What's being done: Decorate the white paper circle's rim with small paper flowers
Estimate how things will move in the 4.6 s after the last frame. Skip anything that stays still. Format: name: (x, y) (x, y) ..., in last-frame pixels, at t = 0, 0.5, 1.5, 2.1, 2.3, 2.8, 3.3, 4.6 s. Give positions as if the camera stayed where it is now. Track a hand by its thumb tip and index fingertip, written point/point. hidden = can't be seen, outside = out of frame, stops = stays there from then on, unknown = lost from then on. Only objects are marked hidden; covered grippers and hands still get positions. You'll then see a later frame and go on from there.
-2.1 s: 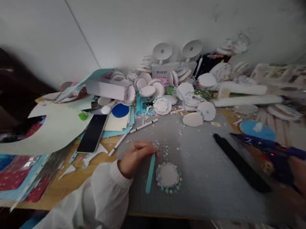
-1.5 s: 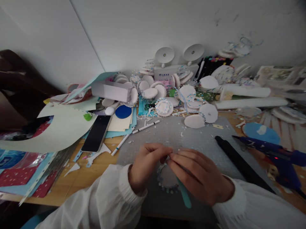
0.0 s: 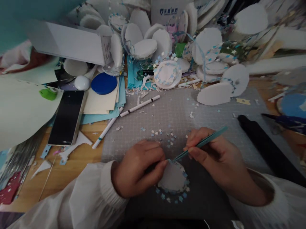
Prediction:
teal tweezers: (199, 144) (197, 144) (195, 143) (195, 143) (209, 135) (214, 141) (218, 147) (206, 146)
small paper flower: hidden hidden hidden hidden hidden hidden (162, 149) (167, 152)
left hand: (167, 162)/(159, 173) (166, 162)/(160, 174) (165, 162)/(160, 173) (165, 163)/(159, 174) (165, 163)/(158, 175) (156, 149)/(161, 170) (159, 146)/(163, 151) (167, 154)/(168, 156)
right hand: (187, 147)/(191, 148) (187, 145)/(188, 146) (183, 145)/(186, 144) (182, 146)/(187, 146) (195, 136)/(199, 134) (193, 141)/(207, 146) (196, 145)/(212, 151) (191, 146)/(205, 148)

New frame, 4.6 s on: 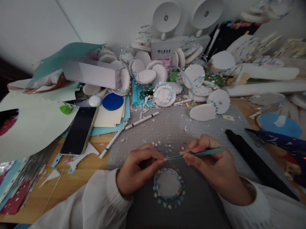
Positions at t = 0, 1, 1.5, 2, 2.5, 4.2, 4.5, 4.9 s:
teal tweezers: (195, 154) (137, 172) (137, 175) (141, 181) (145, 183) (146, 184) (147, 181) (154, 181)
blue hot glue gun: (285, 144) (285, 144) (282, 144) (276, 144) (219, 151) hidden (280, 149) (280, 149)
small paper flower: (165, 160) (142, 136) (151, 143) (158, 150) (163, 157) (155, 148) (151, 143) (147, 142)
left hand: (166, 162)/(167, 164) (145, 148)/(143, 162) (151, 155)/(144, 168) (158, 164)/(146, 177) (161, 170)/(142, 177) (157, 161)/(157, 176) (152, 155)/(156, 168) (153, 150)/(139, 168)

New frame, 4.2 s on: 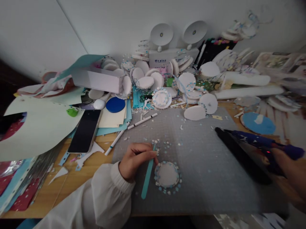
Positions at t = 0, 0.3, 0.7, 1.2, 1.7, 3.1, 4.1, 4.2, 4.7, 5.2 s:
teal tweezers: (149, 172) (150, 169) (156, 167) (196, 136) (184, 146) (182, 145) (181, 145) (180, 145) (180, 145) (209, 125)
small paper flower: (155, 142) (153, 138) (150, 137) (174, 150) (165, 162) (164, 162) (165, 162) (165, 162) (166, 162) (167, 163)
left hand: (158, 152)/(158, 165) (154, 148)/(157, 159) (154, 143)/(143, 160) (164, 168)/(158, 175) (165, 165)/(159, 173) (166, 165)/(161, 175) (166, 164)/(161, 174) (166, 163)/(161, 174) (165, 164)/(161, 174) (166, 169)/(159, 176)

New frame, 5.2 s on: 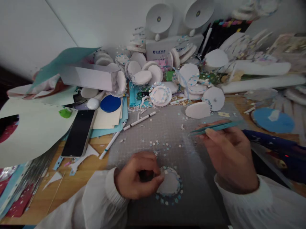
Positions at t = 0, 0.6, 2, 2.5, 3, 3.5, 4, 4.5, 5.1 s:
teal tweezers: (214, 128) (204, 131) (204, 136) (199, 146) (201, 153) (198, 143) (203, 144) (204, 141) (201, 147)
left hand: (164, 178)/(156, 186) (165, 171)/(156, 182) (139, 137)/(141, 138) (140, 144)/(136, 152) stops
right hand: (206, 130)/(213, 126) (197, 133)/(202, 129) (189, 137)/(198, 134) (184, 147)/(192, 148) (191, 158)/(201, 156) (183, 145)/(191, 144) (187, 144)/(196, 146) (188, 142)/(196, 142) (185, 147)/(195, 151)

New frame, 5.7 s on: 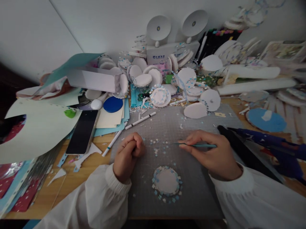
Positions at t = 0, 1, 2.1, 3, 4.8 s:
teal tweezers: (193, 145) (197, 136) (195, 147) (188, 150) (141, 166)
small paper flower: hidden hidden (160, 148) (160, 151) (147, 137)
left hand: (141, 141)/(139, 148) (156, 144)/(156, 151) (158, 149)/(160, 150) (158, 152)/(160, 152) (149, 147)/(146, 160)
right hand: (181, 144)/(189, 148) (185, 137)/(196, 138) (182, 149)/(191, 151) (178, 152)/(189, 151) unknown

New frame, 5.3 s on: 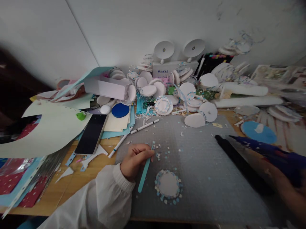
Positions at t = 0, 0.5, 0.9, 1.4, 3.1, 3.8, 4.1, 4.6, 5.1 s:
teal tweezers: (146, 169) (150, 176) (153, 176) (153, 177) (152, 173) (202, 145) (190, 149) (188, 155) (185, 155)
blue hot glue gun: (238, 148) (229, 148) (216, 158) (215, 159) (260, 146) stops
small paper flower: (153, 142) (161, 152) (165, 156) (165, 157) (152, 143) (176, 142) (171, 164) (167, 167) (165, 168)
left hand: (155, 151)/(151, 162) (164, 160)/(151, 172) (163, 165)/(151, 175) (164, 167)/(151, 176) (155, 151)/(156, 162) (162, 158)/(158, 170) (166, 178)/(159, 184) (164, 174)/(158, 183) (165, 174)/(159, 183)

